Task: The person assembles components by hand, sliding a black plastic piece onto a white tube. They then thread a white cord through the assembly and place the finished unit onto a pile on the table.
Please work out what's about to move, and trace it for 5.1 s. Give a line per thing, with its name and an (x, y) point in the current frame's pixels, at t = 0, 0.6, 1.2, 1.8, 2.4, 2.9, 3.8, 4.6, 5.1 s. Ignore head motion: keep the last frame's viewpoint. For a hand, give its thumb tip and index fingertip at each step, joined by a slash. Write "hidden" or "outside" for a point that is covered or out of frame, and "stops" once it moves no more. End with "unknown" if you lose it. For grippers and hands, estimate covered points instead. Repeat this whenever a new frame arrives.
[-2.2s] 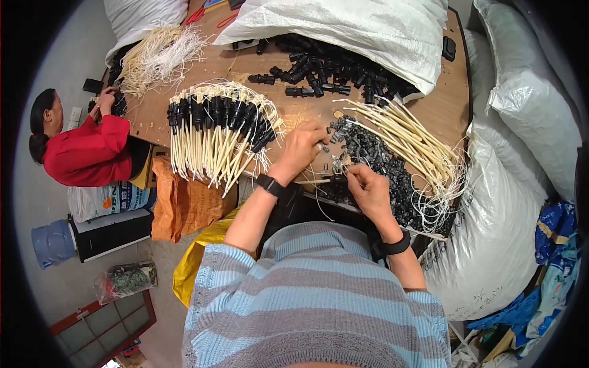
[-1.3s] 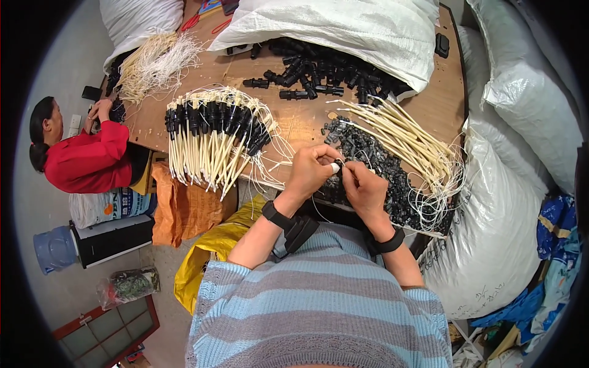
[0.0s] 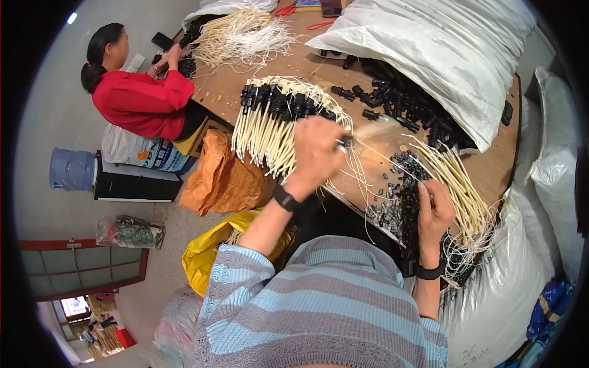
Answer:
black plastic sleeve: (372, 115) (373, 126) (368, 152) (357, 162) (381, 184) (378, 195) hidden (394, 199) hidden
cream tube with white cord: hidden (429, 182) (406, 181) (366, 157) (357, 183) (357, 188) (361, 186) (356, 174) (349, 182)
left hand: (339, 142)/(341, 136) (365, 125)/(373, 115) (368, 159)/(380, 146) (363, 170)/(364, 165) (370, 187)/(385, 177) (378, 199)/(392, 189) (398, 201)/(412, 198) (391, 194)/(398, 189) (393, 196)/(402, 188)
right hand: (417, 187)/(418, 186) (451, 207)/(454, 205) (421, 206)/(422, 201) (424, 209)/(425, 207) (401, 197)/(401, 193) (390, 202)/(392, 195) (404, 199)/(401, 196) (404, 199)/(405, 204) (400, 199)/(398, 199)

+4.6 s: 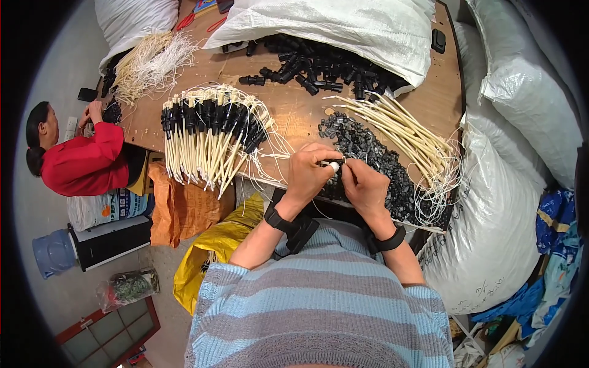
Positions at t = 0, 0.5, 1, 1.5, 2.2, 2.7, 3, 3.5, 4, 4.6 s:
black plastic sleeve: (337, 167) hidden hidden hidden (328, 167) (256, 127) hidden hidden hidden hidden
cream tube with white cord: (287, 156) (284, 166) (280, 173) (280, 171) (279, 174) (242, 144) hidden hidden hidden hidden
black plastic sleeve: (329, 86) (329, 86) (329, 86) (329, 86) (329, 86) (329, 86) (329, 86) (311, 103) (325, 149) (324, 150)
cream tube with white cord: hidden hidden hidden hidden hidden hidden hidden (378, 138) (337, 156) (369, 145)
left hand: (332, 163)/(338, 155) (335, 164)/(341, 153) (331, 165)/(332, 158) (324, 169)/(327, 162) (323, 173)/(331, 159) (256, 129)/(256, 122) (259, 103)/(260, 87) (305, 109)/(313, 97) (314, 147)/(329, 141) (331, 158)/(353, 137)
right hand: (346, 164)/(349, 169) (343, 165)/(342, 165) (341, 167)/(341, 165) (338, 172)/(340, 169) (347, 176)/(342, 167) (352, 138)/(354, 132) (332, 167)/(333, 153) (396, 157)/(400, 153) (350, 168)/(349, 154) (368, 144)/(373, 125)

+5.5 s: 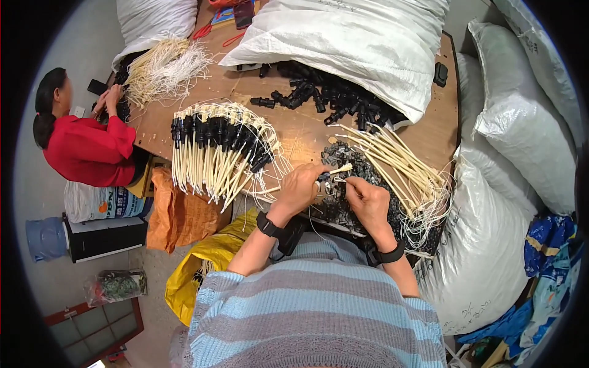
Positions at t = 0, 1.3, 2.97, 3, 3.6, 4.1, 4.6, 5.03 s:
black plastic sleeve: (323, 176) hidden (347, 186) (345, 186) (305, 185) (294, 178) hidden hidden
cream tube with white cord: (308, 179) (315, 190) (337, 188) (335, 187) (278, 201) (249, 194) hidden hidden
left hand: (312, 183)/(326, 168) (300, 163)/(308, 152) (343, 192)/(357, 175) (341, 193)/(355, 177) (308, 195)/(310, 179) (287, 179)/(290, 169) (262, 124)/(266, 103) (305, 127)/(305, 114)
right hand: (350, 184)/(348, 181) (349, 190)/(349, 187) (369, 178)/(363, 172) (366, 178)/(360, 172) (331, 188)/(310, 179) (315, 176)/(321, 169) (348, 185)/(352, 175) (392, 193)/(398, 190)

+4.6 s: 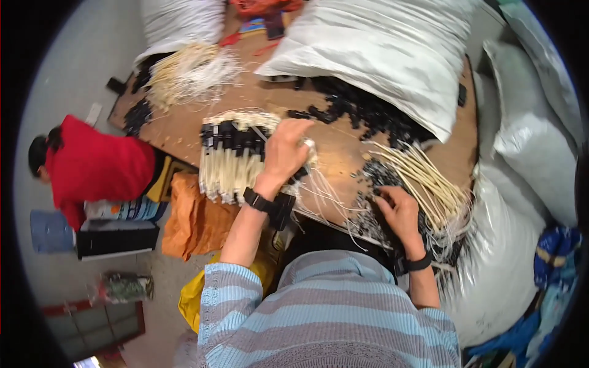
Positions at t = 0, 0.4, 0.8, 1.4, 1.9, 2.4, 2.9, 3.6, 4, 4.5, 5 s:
black plastic sleeve: hidden (334, 131) (339, 157) (353, 184) (351, 182) (352, 189) (355, 197) (354, 205) (358, 204) (363, 202) (368, 200)
cream tube with white cord: hidden (404, 188) (387, 180) (372, 194) (363, 177) (362, 180) (337, 202) (331, 207) (339, 217) (322, 198) (322, 194)
left hand: (298, 138)/(303, 118) (334, 143)/(335, 131) (329, 162)/(336, 150) (346, 183)/(361, 178) (354, 191)/(360, 177) (352, 197)/(355, 184) (347, 203)/(358, 192) (354, 214)/(366, 201) (348, 191)/(356, 182) (373, 201)/(381, 194) (364, 196)/(369, 190)
right hand: (377, 200)/(381, 191) (415, 208)/(421, 205) (399, 200)/(400, 193) (387, 210)/(388, 194) (409, 198)/(406, 197) (367, 205)/(369, 200) (370, 203)/(370, 199) (365, 210)/(367, 205) (365, 208)/(364, 204) (376, 198)/(374, 198) (373, 200)/(374, 202)

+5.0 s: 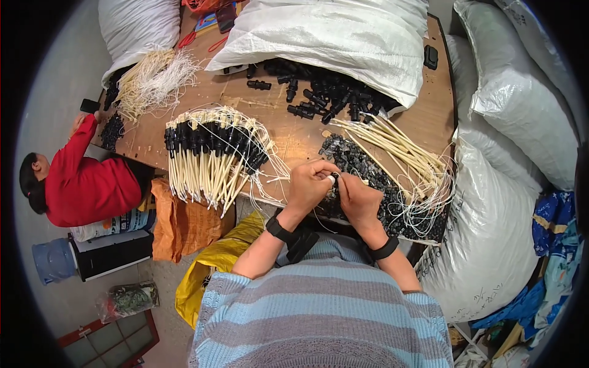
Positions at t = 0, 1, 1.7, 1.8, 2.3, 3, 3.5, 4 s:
cream tube with white cord: (285, 178) (279, 189) hidden hidden hidden hidden hidden hidden
black plastic sleeve: (301, 112) (301, 112) (301, 112) (301, 112) (299, 132) (316, 172) (323, 166) (321, 174)
cream tube with white cord: hidden hidden hidden hidden (360, 146) (352, 178) (334, 155) (303, 181)
left hand: (330, 175)/(335, 169) (323, 190)/(331, 179) (229, 141)/(220, 125) (278, 133)/(283, 114) (300, 138)/(300, 130) (317, 172)/(328, 166) (326, 171)/(329, 169) (309, 183)/(322, 167)
right hand: (340, 178)/(342, 180) (335, 184)/(341, 179) (334, 185)/(337, 169) (366, 172)/(371, 162) (380, 170)/(384, 167) (369, 183)/(370, 163) (331, 190)/(336, 182) (342, 180)/(340, 177)

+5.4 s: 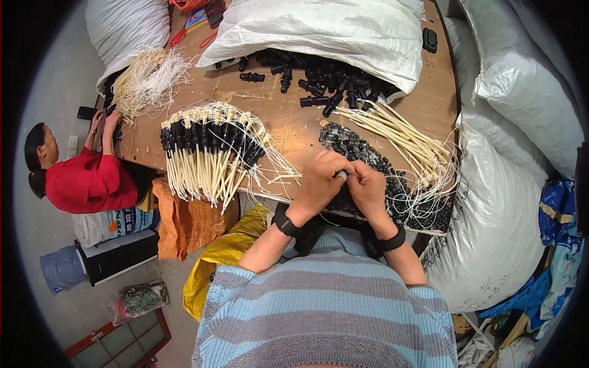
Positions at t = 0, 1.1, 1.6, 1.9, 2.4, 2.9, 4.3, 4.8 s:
black plastic sleeve: hidden (334, 174) (334, 174) (288, 157) (208, 132) hidden hidden hidden
cream tube with white cord: (294, 177) (325, 179) (288, 186) (281, 181) (199, 151) hidden hidden hidden
black plastic sleeve: (313, 101) (313, 101) (313, 101) (313, 101) (313, 101) (313, 101) hidden (312, 158)
cream tube with white cord: hidden hidden hidden hidden hidden hidden (360, 172) (330, 140)
left hand: (343, 174)/(348, 169) (332, 177)/(344, 156) (330, 181)/(339, 164) (332, 180)/(336, 174) (210, 138)/(205, 128) (297, 121)/(306, 106) (335, 175)/(344, 164) (322, 165)/(324, 158)
right hand: (348, 169)/(347, 169) (349, 172)/(349, 169) (356, 184)/(344, 170) (345, 182)/(348, 174) (343, 150)/(346, 144) (379, 153)/(384, 144) (355, 165)/(361, 160) (333, 182)/(335, 174)

